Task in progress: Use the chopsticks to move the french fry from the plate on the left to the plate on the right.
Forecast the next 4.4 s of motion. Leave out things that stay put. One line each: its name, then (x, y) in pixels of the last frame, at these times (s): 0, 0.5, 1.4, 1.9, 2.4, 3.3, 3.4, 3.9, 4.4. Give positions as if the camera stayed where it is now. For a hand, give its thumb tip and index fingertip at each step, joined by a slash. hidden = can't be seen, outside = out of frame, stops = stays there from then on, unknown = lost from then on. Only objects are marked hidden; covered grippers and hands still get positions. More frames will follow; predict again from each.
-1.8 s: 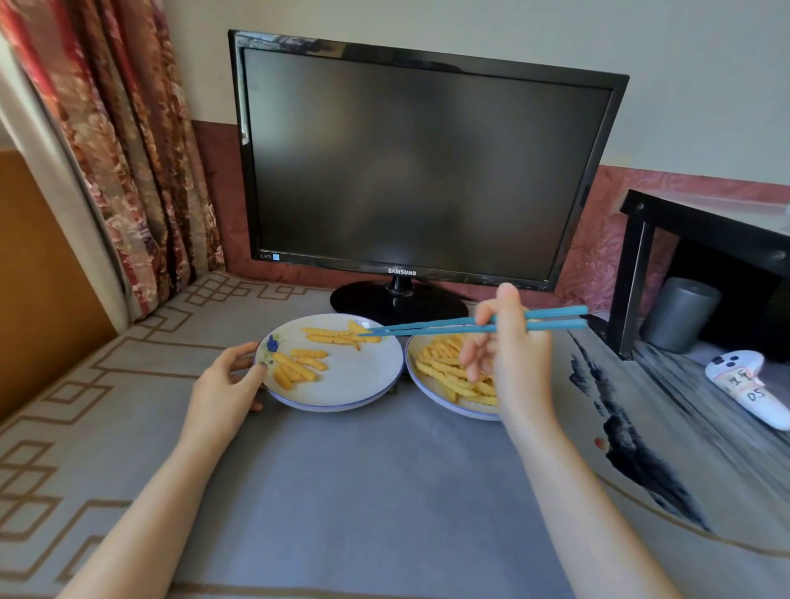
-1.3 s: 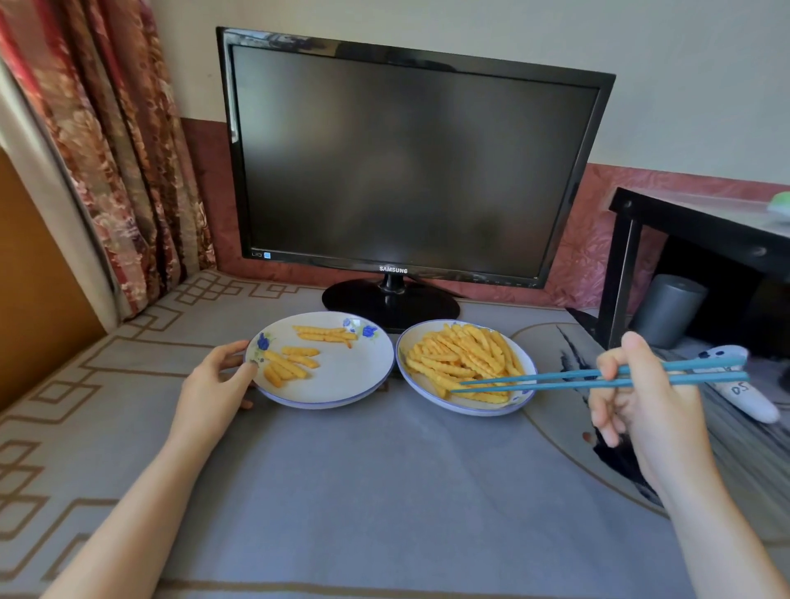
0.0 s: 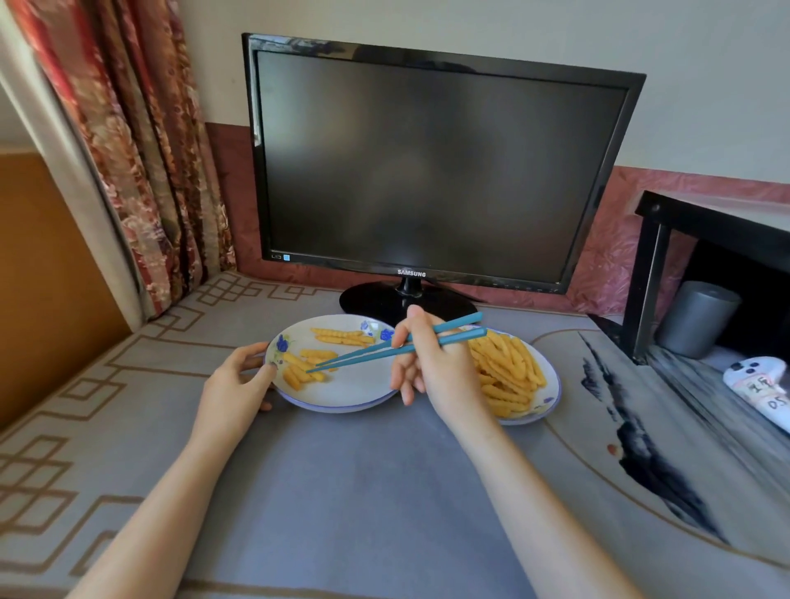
pair of blue chopsticks: (397, 347) (426, 344) (642, 398) (634, 376) (407, 355) (483, 350) (537, 355) (658, 396) (578, 359)
crinkle-cut french fry: (305, 368) (325, 363) (489, 409) stops
crinkle-cut french fry: (298, 373) (298, 373) (298, 373) (298, 373) (301, 374) (362, 359) (402, 361) (495, 393) (497, 396)
right hand: (412, 308)/(398, 346) (452, 303)/(430, 346) (674, 355)/(645, 394) (659, 332)/(628, 373) (425, 318)/(408, 358) (511, 310)/(490, 352) (568, 315)/(545, 354) (686, 352)/(659, 393) (608, 321)/(582, 359)

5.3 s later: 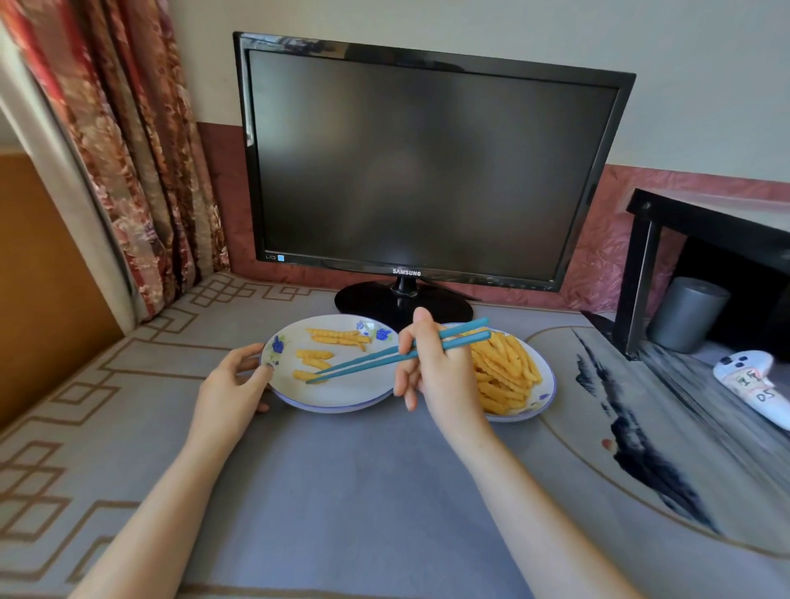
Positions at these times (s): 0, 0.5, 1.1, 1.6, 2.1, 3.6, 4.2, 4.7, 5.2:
pair of blue chopsticks: (400, 353) (587, 359) (647, 392) (509, 352) (397, 344) (548, 341) (402, 329) (413, 332) (555, 336)
crinkle-cut french fry: (309, 375) (446, 361) (496, 385) hidden hidden hidden hidden hidden hidden
crinkle-cut french fry: (315, 354) (315, 354) (315, 354) (315, 354) (315, 354) (315, 354) (314, 354) (324, 355) (420, 337)
right hand: (419, 311)/(403, 355) (620, 319)/(597, 359) (684, 354)/(653, 391) (534, 317)/(510, 351) (411, 306)/(397, 344) (572, 303)/(548, 339) (423, 294)/(405, 327) (436, 292)/(416, 331) (589, 296)/(565, 333)

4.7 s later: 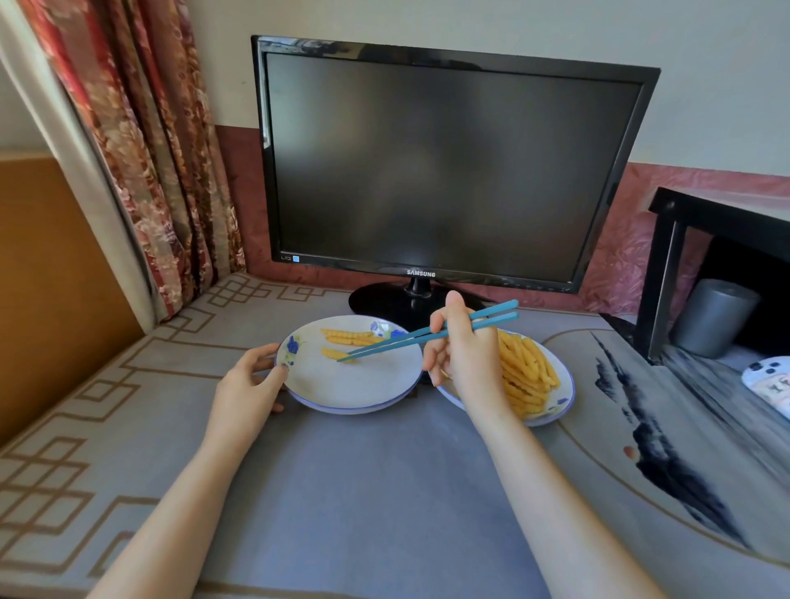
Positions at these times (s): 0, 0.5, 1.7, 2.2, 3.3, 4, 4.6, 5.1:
pair of blue chopsticks: (428, 333) (576, 339) (451, 317) (433, 329) (677, 379) (475, 321) (454, 331) (591, 327)
crinkle-cut french fry: (338, 356) (436, 339) hidden hidden hidden hidden hidden hidden
crinkle-cut french fry: (352, 341) (352, 341) (352, 341) (352, 344) (509, 366) hidden hidden hidden
short crinkle-cut french fry: (375, 343) (375, 343) (375, 343) (375, 343) (375, 343) (375, 343) (371, 352) (447, 327)
right hand: (452, 294)/(431, 333) (612, 299)/(586, 336) (473, 281)/(453, 315) (450, 291)/(432, 329) (715, 338)/(679, 378) (497, 283)/(477, 319) (473, 293)/(452, 329) (626, 288)/(598, 325)

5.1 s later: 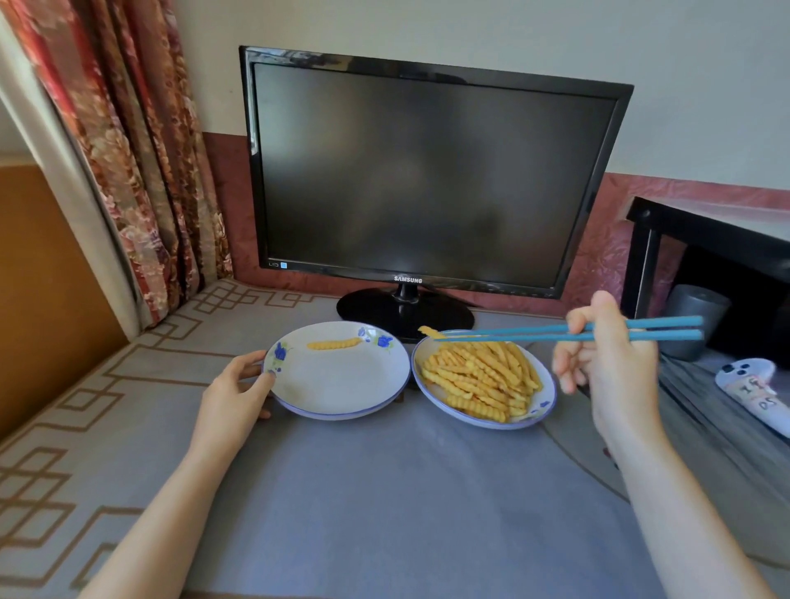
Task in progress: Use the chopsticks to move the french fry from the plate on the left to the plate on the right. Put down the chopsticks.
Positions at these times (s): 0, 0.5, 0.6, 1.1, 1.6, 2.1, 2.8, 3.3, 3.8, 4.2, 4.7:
pair of blue chopsticks: (569, 332) (629, 361) (625, 355) (432, 314) (404, 319) (451, 324) (641, 376) (647, 393) (647, 397) (644, 391) (645, 419)
short crinkle-cut french fry: (432, 333) (481, 351) (481, 353) hidden hidden hidden hidden hidden hidden hidden hidden
long crinkle-cut french fry: (333, 345) (333, 345) (333, 345) (333, 345) (331, 343) (353, 345) (497, 354) stops
left hand: (267, 372)/(269, 352) (266, 372)/(268, 352) (266, 372)/(268, 352) (267, 370)/(269, 350) (265, 372)/(268, 351) (267, 371)/(269, 350) (268, 371)/(272, 352) (267, 370)/(269, 351) (233, 355)/(237, 326) (529, 390)/(532, 396) (588, 377)/(588, 387)
right hand: (601, 295)/(576, 330) (659, 327)/(631, 360) (652, 320)/(624, 354) (449, 277)/(432, 312) (419, 285)/(403, 317) (474, 283)/(453, 322) (679, 343)/(644, 376) (691, 370)/(654, 394) (694, 376)/(655, 400) (689, 366)/(645, 398) (659, 432)/(668, 415)

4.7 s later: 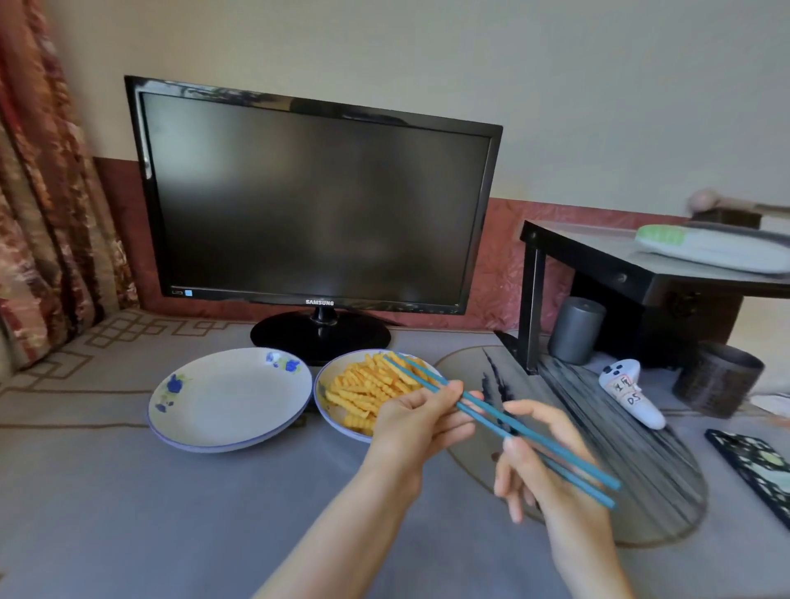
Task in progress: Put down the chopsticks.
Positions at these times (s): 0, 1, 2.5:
pair of blue chopsticks: (499, 422) (514, 462) (506, 469)
left hand: (459, 388)/(464, 397) (501, 452)/(498, 429) (512, 477)/(506, 433)
right hand: (498, 434)/(508, 418) (524, 487)/(517, 488) (521, 474)/(506, 459)

